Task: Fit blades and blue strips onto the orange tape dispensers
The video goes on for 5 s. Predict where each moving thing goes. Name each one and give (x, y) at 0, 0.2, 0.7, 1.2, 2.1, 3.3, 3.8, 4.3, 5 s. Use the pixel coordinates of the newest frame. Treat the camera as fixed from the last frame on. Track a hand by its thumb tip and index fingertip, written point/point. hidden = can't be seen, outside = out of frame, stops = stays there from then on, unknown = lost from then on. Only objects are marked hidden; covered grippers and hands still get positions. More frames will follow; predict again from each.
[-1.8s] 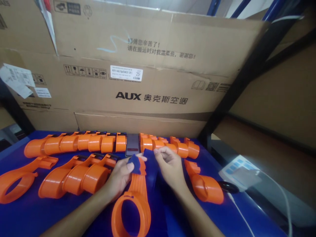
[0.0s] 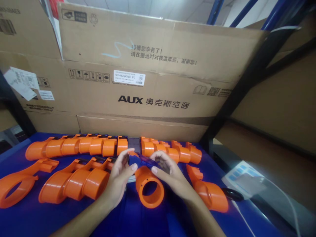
large orange tape dispenser: (147, 181) (148, 179) (135, 157) (135, 159) (148, 167) (40, 181) (37, 182) stops
large orange tape dispenser: (21, 182) (21, 182) (21, 182) (21, 182) (21, 182) hidden hidden (47, 172) (141, 197)
translucent blue strip: (150, 163) (150, 164) (148, 166) (147, 167) (155, 152) hidden hidden hidden hidden
left hand: (136, 163)/(133, 149) (137, 165)/(133, 148) (139, 162)/(131, 147) (137, 163)/(129, 151) (146, 180)/(153, 161) (35, 187)/(57, 173) unknown
right hand: (152, 167)/(152, 158) (151, 171)/(150, 158) (144, 175)/(145, 154) (145, 176)/(145, 156) unknown

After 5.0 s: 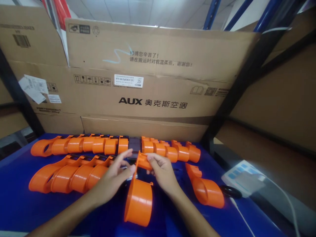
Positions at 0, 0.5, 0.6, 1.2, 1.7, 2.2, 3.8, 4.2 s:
large orange tape dispenser: (139, 190) (124, 186) (121, 185) (123, 182) (127, 181) (130, 182) (135, 183) (135, 183)
serrated metal blade: hidden hidden hidden (139, 171) (148, 155) (149, 151) (138, 152) (136, 150)
right hand: (146, 154)/(142, 158) (139, 173)/(137, 171) (137, 177)/(135, 174) (142, 172)/(142, 171) (147, 156)/(151, 160) (151, 151)/(152, 157) (149, 156)/(147, 161) (148, 158)/(142, 154)

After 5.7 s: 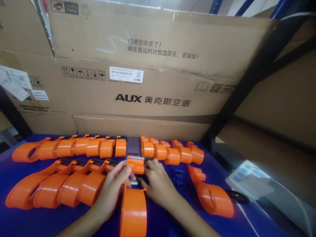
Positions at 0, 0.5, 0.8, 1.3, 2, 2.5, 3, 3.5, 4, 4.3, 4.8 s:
large orange tape dispenser: (133, 199) (138, 202) (140, 204) (136, 205) (122, 205) (122, 207) (125, 206) (130, 207) stops
black plastic roller: hidden (152, 157) (141, 166) (139, 167) (132, 165) stops
blue plastic end cap: hidden hidden hidden hidden hidden hidden (167, 175) (154, 165) (147, 173) (146, 173) (144, 172)
left hand: (130, 166)/(133, 170) (135, 172)/(137, 166) (138, 177)/(139, 166) (136, 175)/(138, 167) (130, 173)/(128, 168) (131, 174)/(130, 171) (132, 173)/(130, 171) (133, 170)/(132, 168) stops
right hand: (141, 177)/(140, 175) (156, 160)/(155, 156) (150, 169)/(146, 163) (146, 171)/(142, 164) (163, 168)/(161, 170) (169, 190)/(172, 181) (167, 177)/(165, 169) (154, 163)/(154, 156) (148, 174)/(148, 178) (147, 177)/(148, 181) (145, 178)/(147, 181)

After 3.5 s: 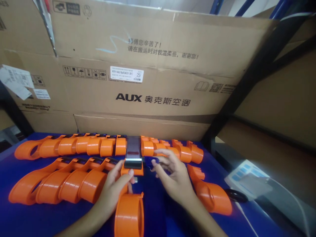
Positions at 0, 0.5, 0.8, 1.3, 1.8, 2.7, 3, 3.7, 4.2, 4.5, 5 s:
large orange tape dispenser: (129, 203) (130, 204) (129, 203) (129, 202) (128, 202) (130, 202) (131, 203) (135, 211) (128, 214) (122, 200) (122, 204)
blue plastic end cap: (154, 163) (146, 170) (145, 170) (144, 170) (144, 170) (143, 171) (143, 172) (145, 183) (138, 181) (119, 158) (121, 161)
left hand: (133, 168)/(132, 166) (134, 170)/(132, 168) (133, 169)/(132, 167) (133, 169)/(133, 167) (133, 168)/(132, 167) (133, 169)/(132, 167) (135, 169)/(134, 167) (146, 192)/(145, 164) (143, 177)/(147, 171) (121, 156)/(134, 161) (121, 158)/(138, 162)
right hand: (154, 161)/(154, 154) (147, 172)/(148, 176) (146, 175)/(148, 179) (145, 176)/(146, 178) (145, 176)/(148, 180) (144, 174)/(149, 181) (142, 175)/(149, 182) (147, 171)/(142, 161) (142, 169)/(142, 168) (151, 170)/(152, 174) (150, 194)/(152, 182)

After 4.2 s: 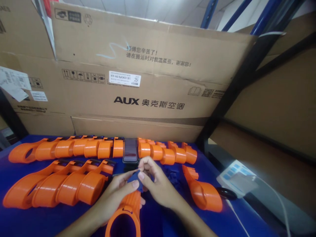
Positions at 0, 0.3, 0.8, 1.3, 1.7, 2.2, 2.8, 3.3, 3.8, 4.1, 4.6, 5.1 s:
large orange tape dispenser: (126, 213) (120, 200) (121, 204) (125, 210) (126, 215) (121, 210) (140, 194) (145, 190) (133, 172) (135, 165) stops
translucent blue strip: hidden (151, 206) (151, 206) (154, 196) (152, 192) (145, 179) (144, 170) (148, 174) (147, 174) (142, 177) stops
blue plastic end cap: (136, 181) (117, 160) (119, 162) (127, 174) (134, 185) (126, 173) (124, 176) (127, 183) (127, 188) hidden hidden hidden
left hand: (140, 178)/(144, 172) (119, 158)/(132, 162) (119, 159)/(136, 164) (128, 169)/(138, 173) (134, 181)/(142, 180) (129, 169)/(139, 165) (126, 174)/(126, 161) (130, 183)/(127, 160) (128, 187)/(125, 157) (131, 178)/(126, 161) (130, 177)/(122, 166) (130, 178)/(123, 162)
right hand: (140, 169)/(140, 169) (148, 170)/(149, 174) (147, 194)/(149, 182) (152, 173)/(151, 176) (146, 165)/(146, 171) (142, 175)/(137, 161) (146, 176)/(143, 160) (141, 184)/(138, 164) (140, 186)/(144, 160) (141, 183)/(142, 164) (138, 187)/(141, 166) (138, 186)/(139, 163)

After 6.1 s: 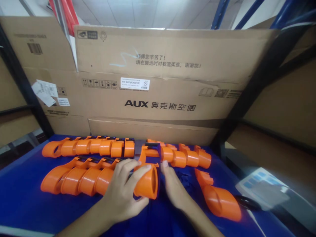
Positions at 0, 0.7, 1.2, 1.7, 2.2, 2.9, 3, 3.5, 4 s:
large orange tape dispenser: (147, 174) (19, 166) (38, 177) (41, 176) stops
small orange tape dispenser: (167, 153) (167, 153) (167, 153) (167, 153) (166, 154) (149, 156) (143, 164) (131, 166) (129, 165)
left hand: (140, 187)/(148, 165) (19, 175)/(26, 155) (33, 178)/(47, 161) (125, 184)/(136, 174) (147, 162)/(149, 160) (137, 152)/(139, 149) (139, 154)/(139, 151) (127, 150)/(136, 158) (125, 149)/(135, 156)
right hand: (165, 163)/(150, 163) (185, 159)/(160, 162) (183, 156)/(162, 161) (163, 158)/(164, 142) (168, 161)/(163, 146) (157, 172)/(155, 150) (152, 179)/(147, 157) (148, 178)/(146, 176) (149, 178)/(148, 181)

